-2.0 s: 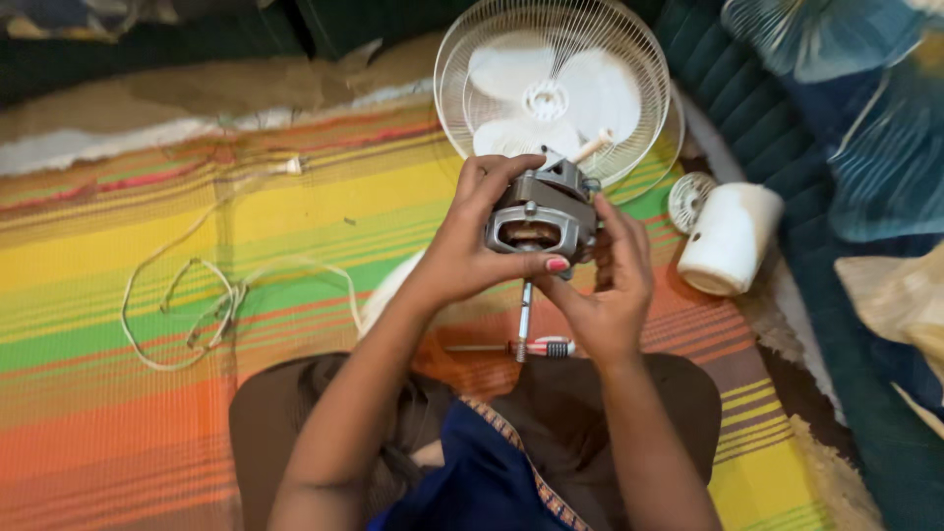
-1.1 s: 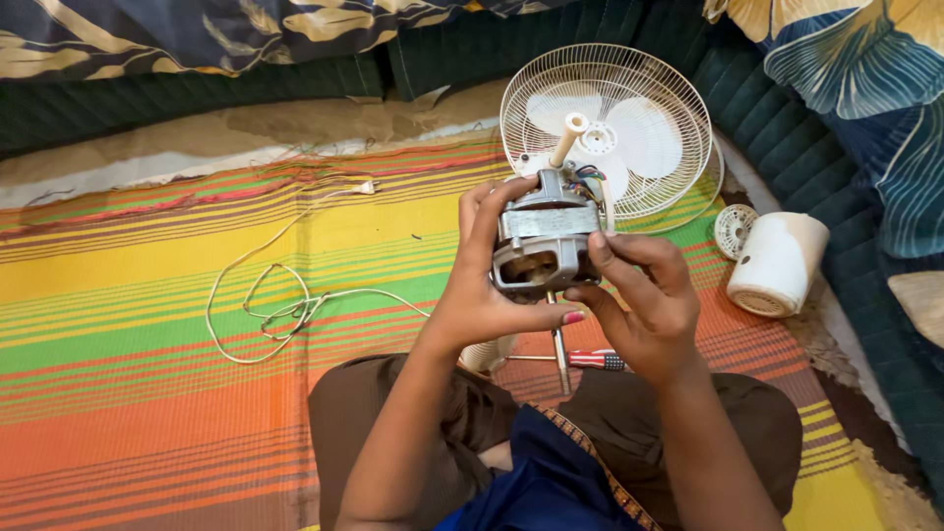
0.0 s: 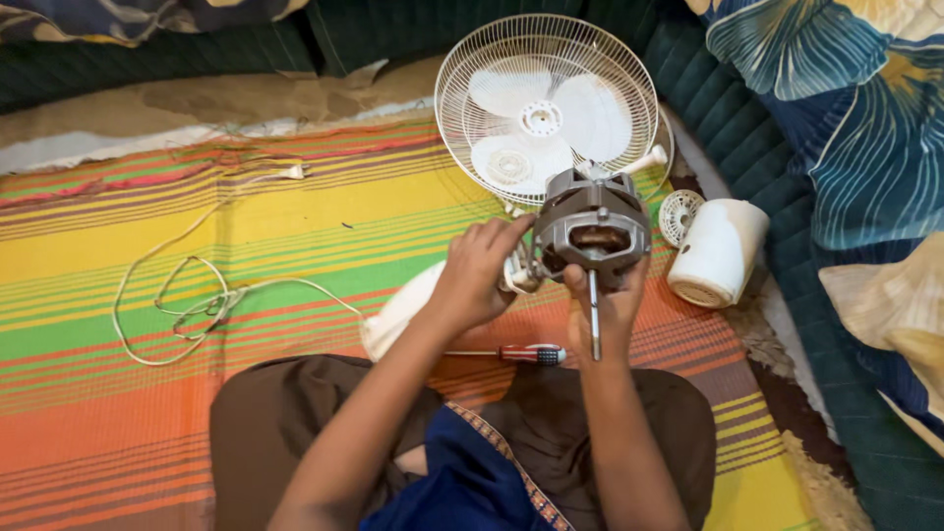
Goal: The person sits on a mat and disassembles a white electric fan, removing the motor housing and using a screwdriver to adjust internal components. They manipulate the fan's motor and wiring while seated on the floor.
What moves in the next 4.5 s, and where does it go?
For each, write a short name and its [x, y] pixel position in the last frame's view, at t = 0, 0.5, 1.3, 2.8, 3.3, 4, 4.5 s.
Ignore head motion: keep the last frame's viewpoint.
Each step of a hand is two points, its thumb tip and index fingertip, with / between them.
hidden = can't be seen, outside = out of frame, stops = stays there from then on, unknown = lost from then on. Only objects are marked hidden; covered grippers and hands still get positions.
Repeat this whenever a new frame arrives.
metal fan motor with attached white stand: [587, 230] [514, 266] [499, 288] [493, 296] [496, 301] [481, 286] [485, 295]
left hand: [520, 287]/[529, 215] [474, 299]/[481, 254] [472, 310]/[475, 270] [491, 325]/[478, 300] [491, 330]/[481, 315] [464, 322]/[465, 322] [470, 288]/[483, 272]
right hand: [570, 271]/[631, 212] [505, 270]/[529, 254] [490, 311]/[539, 267] [478, 301]/[498, 255] [479, 301]/[496, 258] [491, 323]/[491, 254] [488, 318]/[494, 259]

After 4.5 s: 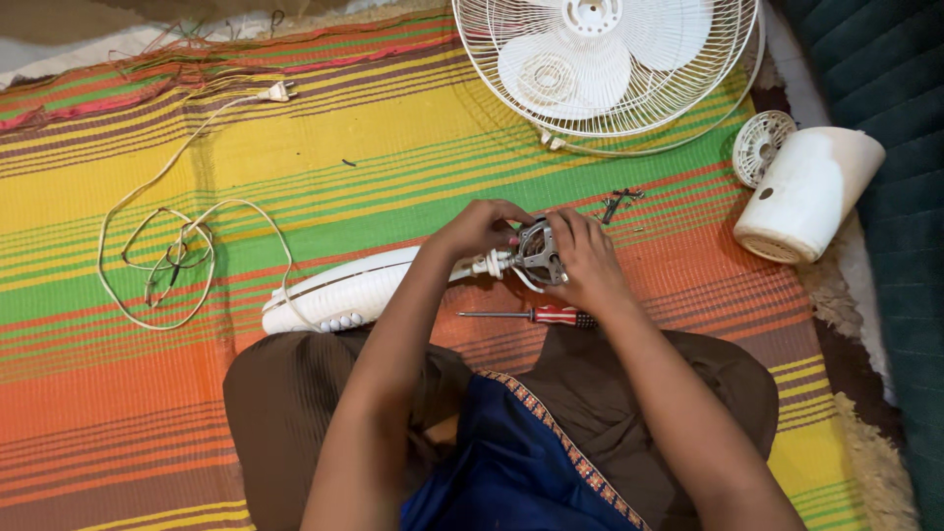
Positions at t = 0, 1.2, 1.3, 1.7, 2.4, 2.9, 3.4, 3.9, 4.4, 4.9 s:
metal fan motor with attached white stand: [535, 252] [547, 255] [547, 254] [549, 254] [540, 254] [537, 252] [533, 257] [494, 272] [480, 268] [481, 264]
left hand: [515, 241]/[531, 220] [517, 241]/[534, 229] [517, 242]/[534, 228] [517, 244]/[532, 231] [496, 236]/[502, 211] [538, 275]/[517, 261] [525, 269]/[508, 240] [486, 285]/[467, 252] [482, 280]/[465, 249] [481, 276]/[467, 244]
right hand: [540, 281]/[551, 212] [540, 279]/[558, 210] [540, 278]/[559, 210] [542, 278]/[560, 212] [540, 283]/[558, 215] [539, 280]/[556, 215] [528, 286]/[553, 221] [485, 303]/[518, 237] [483, 302]/[501, 226] [479, 291]/[494, 225]

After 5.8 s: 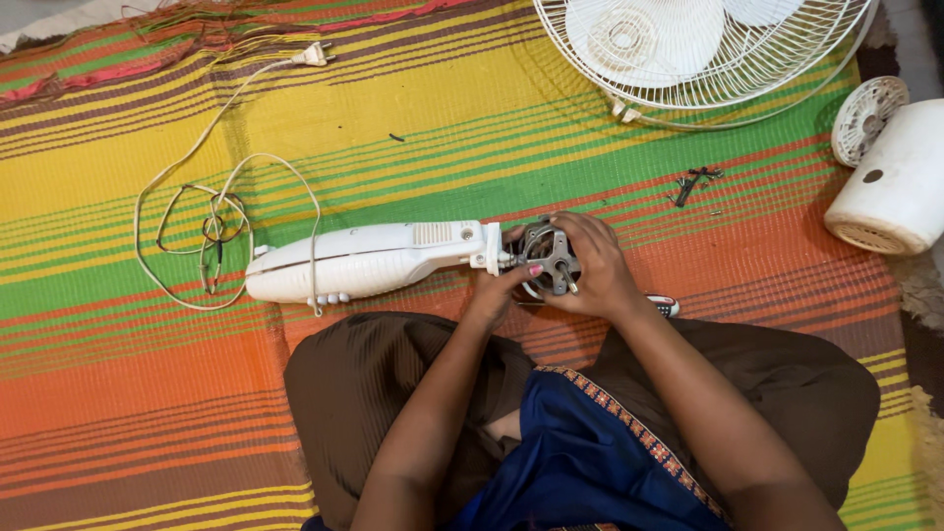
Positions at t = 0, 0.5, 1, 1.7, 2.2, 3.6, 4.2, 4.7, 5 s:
left hand: [536, 269]/[522, 230] [538, 266]/[522, 226] [531, 280]/[508, 265] [528, 269]/[524, 231] [532, 282]/[526, 234] [549, 269]/[541, 243] [557, 274]/[549, 243] [552, 305]/[531, 282] [551, 295]/[564, 281]
right hand: [540, 286]/[554, 220] [549, 284]/[561, 218] [538, 284]/[558, 219] [541, 282]/[554, 219] [542, 285]/[551, 220] [577, 218]/[566, 212] [579, 220]/[574, 222] [574, 218]/[569, 210] [561, 214]/[569, 212]

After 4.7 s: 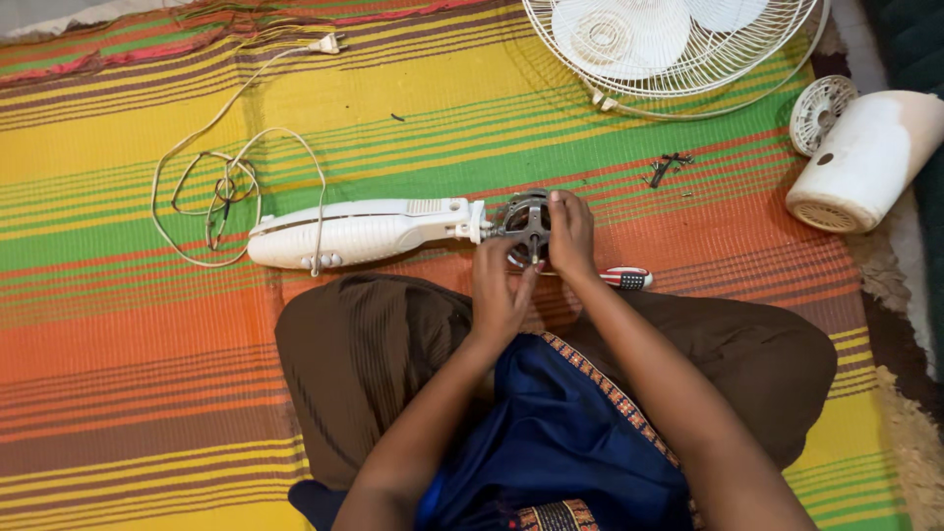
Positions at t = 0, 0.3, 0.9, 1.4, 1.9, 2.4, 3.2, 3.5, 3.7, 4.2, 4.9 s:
left hand: [531, 272]/[511, 246] [529, 257]/[540, 240] [545, 259]/[535, 244] [478, 232]/[488, 230] [509, 236]/[516, 225] [505, 240]/[514, 231] [514, 245]/[506, 230] [512, 242]/[505, 225] [510, 239]/[505, 224] [519, 239]/[518, 226] [467, 228]/[511, 235]
right hand: [555, 199]/[553, 198] [544, 194]/[553, 197] [552, 187]/[555, 202] [554, 188]/[557, 204] [545, 186]/[558, 199] [542, 199]/[550, 210] [547, 205]/[540, 206] [542, 207]/[536, 206] [527, 215]/[543, 206] [523, 231]/[542, 209] [539, 212]/[542, 215]

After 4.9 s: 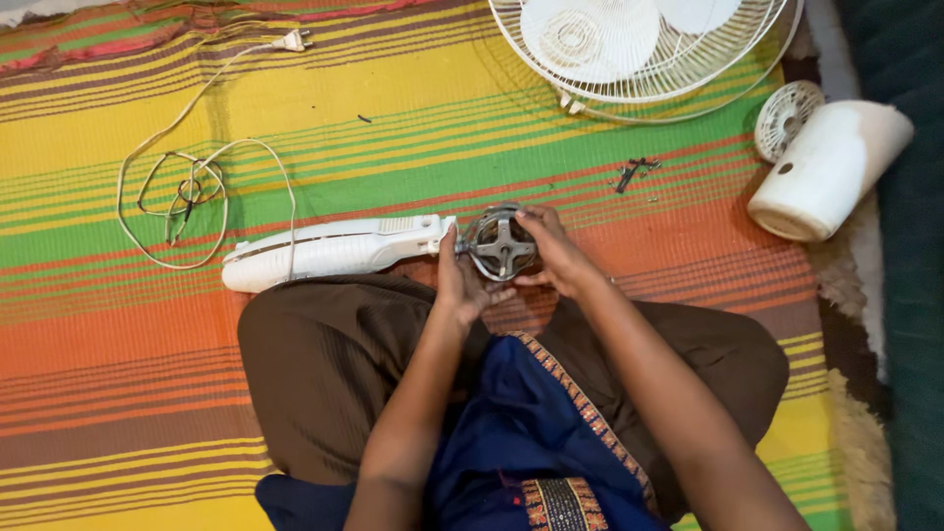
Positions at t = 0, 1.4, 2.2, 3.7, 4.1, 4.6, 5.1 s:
metal fan motor with attached white stand: [499, 245] [521, 244] [492, 248] [482, 289] [482, 285] [487, 255] [479, 250]
left hand: [450, 229]/[495, 233] [462, 241]/[493, 205] [440, 246]/[484, 221] [442, 273]/[475, 258] [432, 272]/[468, 253] [444, 298]/[473, 249] [481, 287]/[470, 251]
right hand: [522, 215]/[525, 214] [561, 244]/[551, 227] [524, 267]/[515, 211] [513, 232]/[503, 238] [510, 228]/[504, 233] [519, 228]/[509, 236] [532, 213]/[530, 212]

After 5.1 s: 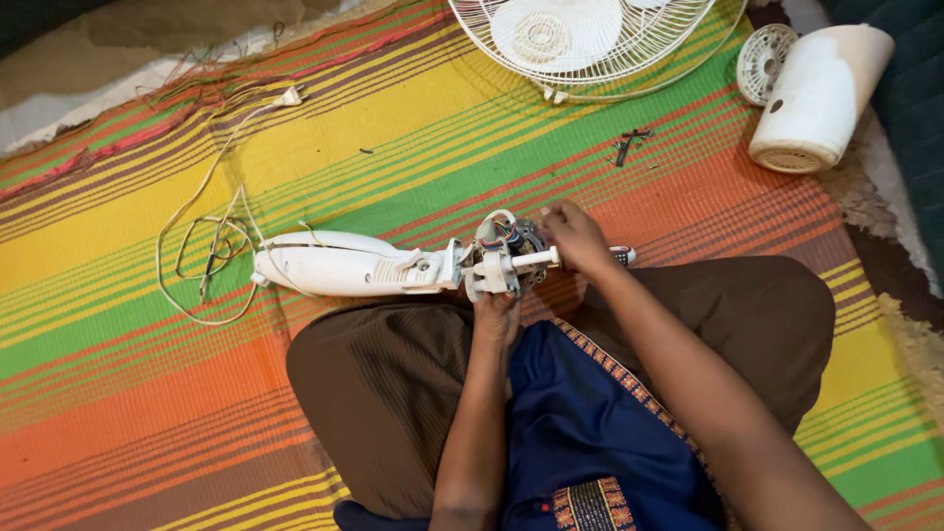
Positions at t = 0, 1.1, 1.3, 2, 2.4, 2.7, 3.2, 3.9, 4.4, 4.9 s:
metal fan motor with attached white stand: [501, 258] [504, 262] [503, 263] [503, 263] [508, 267] [508, 272] [508, 267] [510, 301] [508, 279] [516, 267]
left hand: [510, 294]/[493, 261] [521, 295]/[503, 265] [520, 293]/[501, 262] [517, 290]/[503, 260] [519, 296]/[505, 267] [522, 301]/[507, 275] [522, 299]/[506, 268] [515, 325]/[505, 289] [521, 330]/[514, 287] [543, 306]/[519, 266]
right hand: [545, 212]/[543, 212] [541, 282]/[527, 226] [541, 283]/[528, 228] [541, 284]/[522, 222] [548, 288]/[546, 219] [557, 275]/[544, 220] [549, 281]/[532, 226] [541, 286]/[543, 213] [538, 290]/[539, 228] [547, 288]/[542, 224]

